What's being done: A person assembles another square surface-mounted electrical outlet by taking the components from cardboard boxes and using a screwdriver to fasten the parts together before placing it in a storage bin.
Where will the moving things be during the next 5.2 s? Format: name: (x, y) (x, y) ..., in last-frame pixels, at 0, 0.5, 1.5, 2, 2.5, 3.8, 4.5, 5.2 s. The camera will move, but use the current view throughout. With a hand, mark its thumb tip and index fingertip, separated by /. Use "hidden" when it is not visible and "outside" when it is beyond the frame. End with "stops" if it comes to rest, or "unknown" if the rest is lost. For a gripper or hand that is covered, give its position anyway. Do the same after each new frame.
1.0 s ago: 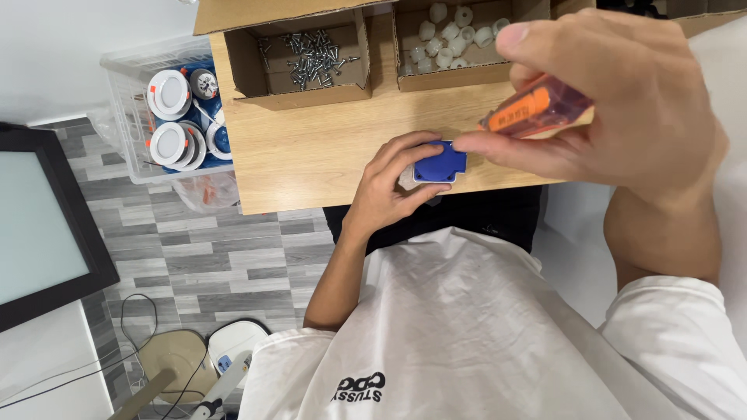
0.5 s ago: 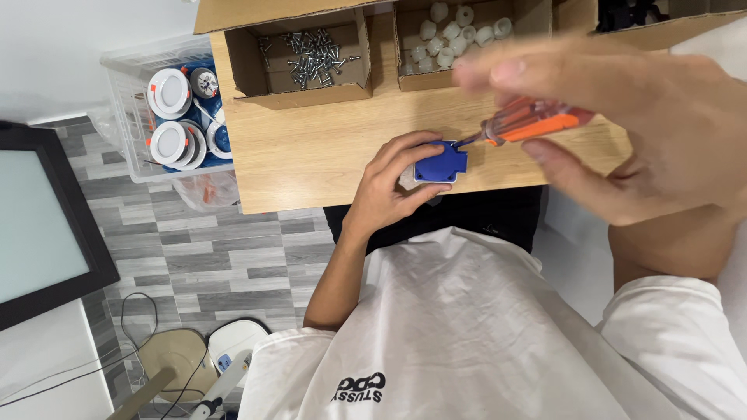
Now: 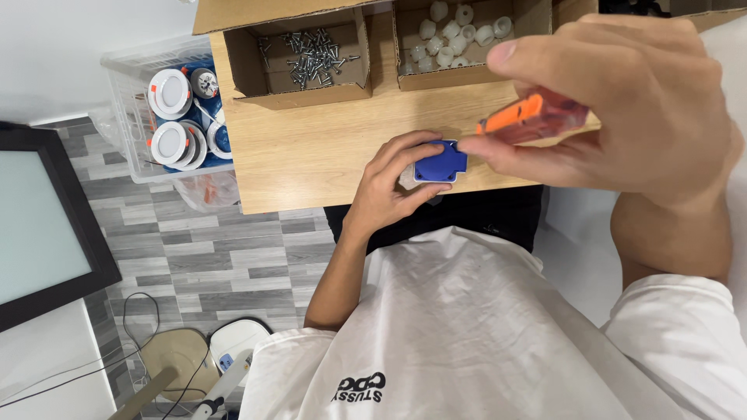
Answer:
orange-handled screwdriver: (511, 120) (505, 138) (500, 144) (490, 123) (498, 113) (381, 42) (379, 37) (542, 100)
small metal screw: hidden hidden hidden hidden hidden hidden (316, 69) (339, 102)
left hand: (453, 193)/(443, 154) (452, 192)/(444, 153) (452, 193)/(443, 154) (453, 193)/(443, 154) (462, 187)/(442, 154) (463, 186)/(443, 151) (463, 187)/(442, 152) (388, 168)/(373, 139)
right hand: (465, 143)/(505, 71) (533, 145)/(477, 113) (541, 150)/(474, 123) (494, 130)/(483, 90) (460, 129)/(525, 64) (382, 58)/(400, 9) (375, 49)/(398, 4) (591, 117)/(683, 66)

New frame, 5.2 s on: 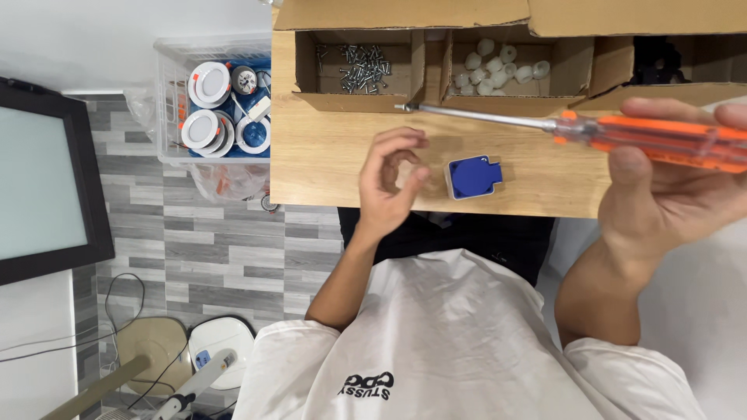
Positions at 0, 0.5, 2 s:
orange-handled screwdriver: (589, 129) (577, 133) (595, 150)
small metal screw: (403, 106) (398, 119) (417, 142)
left hand: (430, 174)/(421, 146) (409, 136)/(400, 110) (427, 153)/(416, 144)
right hand: (632, 150)/(722, 115) (625, 150)/(708, 123) (656, 164)/(724, 137)

